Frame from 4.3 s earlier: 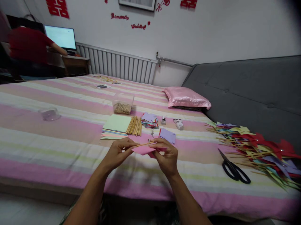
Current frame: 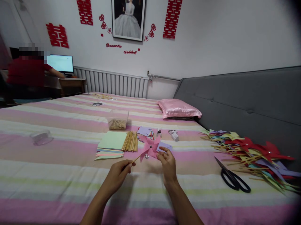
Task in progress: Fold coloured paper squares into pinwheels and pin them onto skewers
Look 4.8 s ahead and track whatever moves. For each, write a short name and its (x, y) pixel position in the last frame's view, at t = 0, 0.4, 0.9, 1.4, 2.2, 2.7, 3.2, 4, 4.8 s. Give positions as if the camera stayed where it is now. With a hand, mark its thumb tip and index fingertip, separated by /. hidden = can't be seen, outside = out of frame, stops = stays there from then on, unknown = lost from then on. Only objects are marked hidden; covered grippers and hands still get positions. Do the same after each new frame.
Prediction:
pink pinwheel on a skewer: (150, 148) (151, 147) (156, 151) (157, 152) (162, 150) (166, 149) (164, 148) (158, 137) (149, 128)
left hand: (133, 164)/(135, 166) (133, 164)/(135, 166) (139, 166)/(141, 169) (140, 166)/(143, 168) (139, 170)/(143, 170) (135, 171)/(138, 174) (136, 170)/(138, 175) (134, 167)/(136, 172) (141, 166)/(142, 172)
right hand: (158, 153)/(161, 148) (150, 156)/(153, 151) (156, 150)/(156, 150) (158, 150)/(160, 158) (163, 148)/(164, 154) (166, 147)/(169, 155) (166, 146)/(167, 151) (163, 148)/(161, 150) (160, 151)/(157, 151)

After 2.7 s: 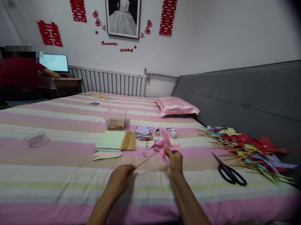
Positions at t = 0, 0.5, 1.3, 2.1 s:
pink pinwheel on a skewer: (164, 147) (162, 146) (156, 136) (147, 127)
left hand: (133, 170)/(136, 173) (134, 169)/(137, 174) (132, 166)/(134, 170) (139, 165)/(140, 170)
right hand: (164, 145)/(166, 152) (164, 144)/(165, 149) (160, 146)/(159, 148) (158, 149)/(155, 150)

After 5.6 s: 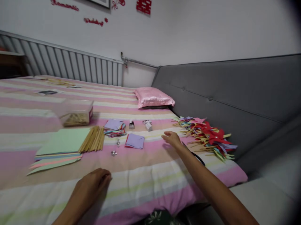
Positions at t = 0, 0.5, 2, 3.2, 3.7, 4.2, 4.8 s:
purple paper square: (135, 141) (134, 141) (123, 164) (105, 158) (86, 178) (87, 181) (92, 183)
small stack of cut paper squares, purple on top: (135, 142) (134, 143) (117, 170) (66, 204) stops
left hand: (110, 175)/(110, 177) (83, 190)/(88, 191) (109, 184)/(113, 185) (83, 166)/(99, 169) (77, 178)/(84, 177) (77, 178)/(83, 182) (83, 181)/(92, 184)
right hand: (158, 137)/(159, 134) (132, 149)/(130, 148) (118, 177)/(120, 166) (116, 159)/(112, 158) (100, 178)/(93, 179) (93, 182)/(94, 179) (93, 181)/(103, 180)

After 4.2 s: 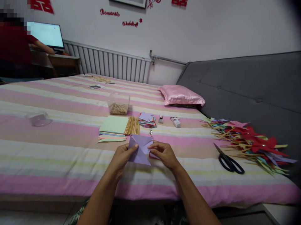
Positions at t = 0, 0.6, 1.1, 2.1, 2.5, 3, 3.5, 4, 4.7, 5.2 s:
purple paper square: (141, 150) (144, 152) (145, 153) (147, 155) (147, 156) (139, 150) (139, 149) (141, 148) (144, 148) (146, 148)
left hand: (141, 144)/(141, 149) (146, 147)/(147, 152) (148, 151)/(147, 151) (148, 155)/(146, 157) (148, 154)/(147, 156) (137, 145)/(136, 146) (138, 146)/(138, 146) (142, 146)/(140, 149) (146, 147)/(145, 149) (148, 148)/(146, 149)
right hand: (150, 150)/(148, 149) (148, 150)/(152, 152) (148, 151)/(153, 152) (149, 151)/(153, 133) (148, 151)/(152, 134) (156, 145)/(154, 141) (146, 158)/(143, 154) (147, 150)/(147, 152) (148, 147)/(151, 150) (148, 146)/(156, 148)

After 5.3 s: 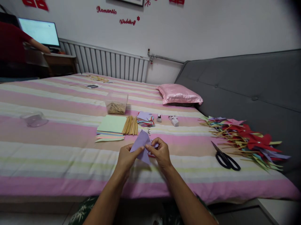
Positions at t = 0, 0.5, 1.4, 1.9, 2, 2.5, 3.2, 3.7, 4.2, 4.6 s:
purple paper square: (143, 147) (142, 152) (141, 152) (141, 153) (141, 153) (142, 153) (143, 153) (134, 147) (136, 146) (140, 146)
left hand: (146, 147)/(144, 148) (144, 149)/(143, 152) (143, 150)/(142, 152) (142, 151)/(141, 153) (142, 151)/(142, 151) (145, 151)/(144, 150) (144, 151)/(142, 151) (135, 144)/(133, 143) (138, 144)/(137, 144) (141, 145)/(139, 145)
right hand: (145, 145)/(153, 146) (143, 150)/(150, 146) (145, 149)/(145, 150) (144, 150)/(144, 149) (144, 150)/(144, 144) (144, 150)/(150, 132) (151, 141)/(150, 134) (143, 155)/(138, 150) (141, 149)/(140, 151) (143, 145)/(144, 149)

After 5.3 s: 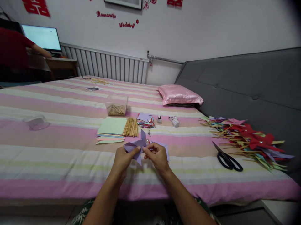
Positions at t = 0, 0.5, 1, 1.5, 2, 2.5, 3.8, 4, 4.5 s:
purple paper square: (141, 148) (143, 147) (147, 149) (145, 154) (143, 153) (133, 147) (139, 146) stops
left hand: (142, 147)/(140, 149) (145, 146)/(143, 143) (143, 146)/(144, 148) (147, 152)/(144, 155) (145, 151)/(142, 154) (134, 145)/(132, 148) (141, 146)/(139, 151) stops
right hand: (142, 148)/(145, 151) (144, 146)/(152, 136) (149, 145)/(153, 136) (145, 153)/(150, 136) (145, 150)/(151, 133) (140, 158)/(135, 151) (142, 147)/(143, 152) stops

